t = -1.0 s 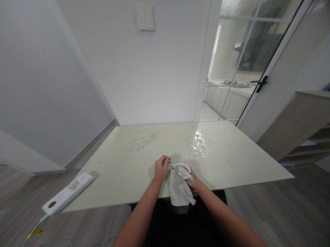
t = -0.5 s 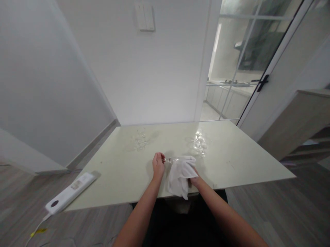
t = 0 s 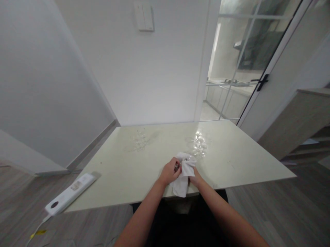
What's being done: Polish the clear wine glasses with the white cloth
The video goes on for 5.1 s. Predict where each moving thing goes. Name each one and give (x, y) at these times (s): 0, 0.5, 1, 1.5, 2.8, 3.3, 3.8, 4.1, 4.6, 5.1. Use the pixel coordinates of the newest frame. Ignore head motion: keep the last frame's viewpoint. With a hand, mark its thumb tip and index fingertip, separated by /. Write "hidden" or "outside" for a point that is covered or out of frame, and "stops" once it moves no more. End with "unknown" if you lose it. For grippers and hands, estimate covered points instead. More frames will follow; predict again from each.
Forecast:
clear wine glass: (187, 160) (181, 159) (177, 163) (175, 166) (175, 167) (174, 167) (170, 158) (176, 160) (173, 157) (167, 158)
left hand: (181, 167)/(180, 165) (172, 159)/(172, 155) (175, 163)/(174, 154) (171, 159)/(174, 155) (175, 160)/(174, 154) (175, 160)/(176, 155) (160, 152)/(163, 149) (171, 157)/(167, 149) (173, 159)/(167, 150) (170, 160)/(161, 151)
right hand: (183, 169)/(182, 164) (184, 169)/(187, 162) (178, 174)/(174, 167) (176, 172)/(173, 170) (177, 173)/(174, 170) (178, 171)/(176, 168) (186, 161)/(180, 164) (184, 162)/(180, 162) (182, 165)/(180, 162) (182, 165)/(180, 162)

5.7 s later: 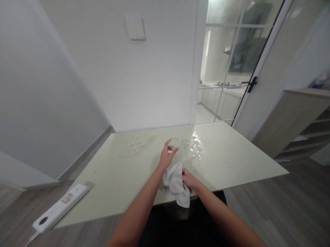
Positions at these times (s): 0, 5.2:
clear wine glass: (173, 146) (189, 140)
left hand: (177, 149)/(171, 140) (138, 149)/(130, 149)

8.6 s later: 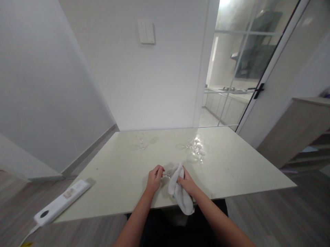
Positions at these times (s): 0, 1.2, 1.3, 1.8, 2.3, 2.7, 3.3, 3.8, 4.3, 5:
left hand: (162, 168)/(164, 173) (163, 169)/(165, 174) (163, 169)/(165, 174) (164, 169)/(165, 173) (163, 169)/(165, 173) (164, 173)/(166, 176) (165, 174)/(166, 174) (165, 175)/(165, 172) (162, 167)/(163, 172) (162, 166)/(165, 171)
right hand: (176, 177)/(176, 170) (177, 176)/(177, 167) (177, 176)/(177, 168) (176, 176)/(177, 168) (177, 175)/(177, 167) (178, 174)/(177, 168) (179, 172)/(178, 168) (179, 173)/(178, 167) (175, 179)/(176, 168) (176, 179)/(175, 169)

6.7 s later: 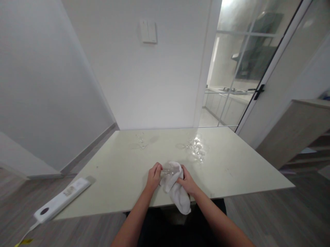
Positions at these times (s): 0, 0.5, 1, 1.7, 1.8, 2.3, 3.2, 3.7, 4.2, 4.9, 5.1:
white cloth: (177, 187) (177, 188) (177, 188) (178, 188) (178, 189) (178, 187) (177, 192) stops
clear wine glass: (171, 171) (172, 171) (172, 171) (172, 171) (172, 171) (172, 169) (174, 178) stops
left hand: (161, 167)/(162, 172) (160, 168)/(164, 173) (165, 171)/(164, 171) (161, 167)/(162, 172) (159, 166)/(162, 171) (156, 163)/(159, 169) (163, 169)/(163, 175) stops
right hand: (176, 178)/(177, 167) (177, 176)/(176, 167) (178, 174)/(176, 168) (176, 181)/(177, 166) (176, 181)/(176, 167) (182, 170)/(178, 172) (176, 179)/(178, 172) (174, 181)/(177, 172) (173, 180)/(176, 172) (174, 184)/(171, 182) unknown

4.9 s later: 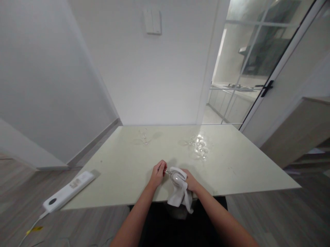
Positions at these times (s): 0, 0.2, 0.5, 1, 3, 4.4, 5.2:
white cloth: (179, 189) (179, 190) (180, 191) (180, 186) hidden (199, 186) (201, 179)
clear wine glass: (175, 176) (174, 175) (175, 177) (175, 167) (167, 152) (195, 144) (193, 146)
left hand: (164, 164)/(166, 170) (164, 163)/(166, 169) (165, 164)/(166, 170) (163, 161)/(165, 167) (166, 162)/(167, 161) (194, 150)/(193, 148) (150, 136)/(141, 135)

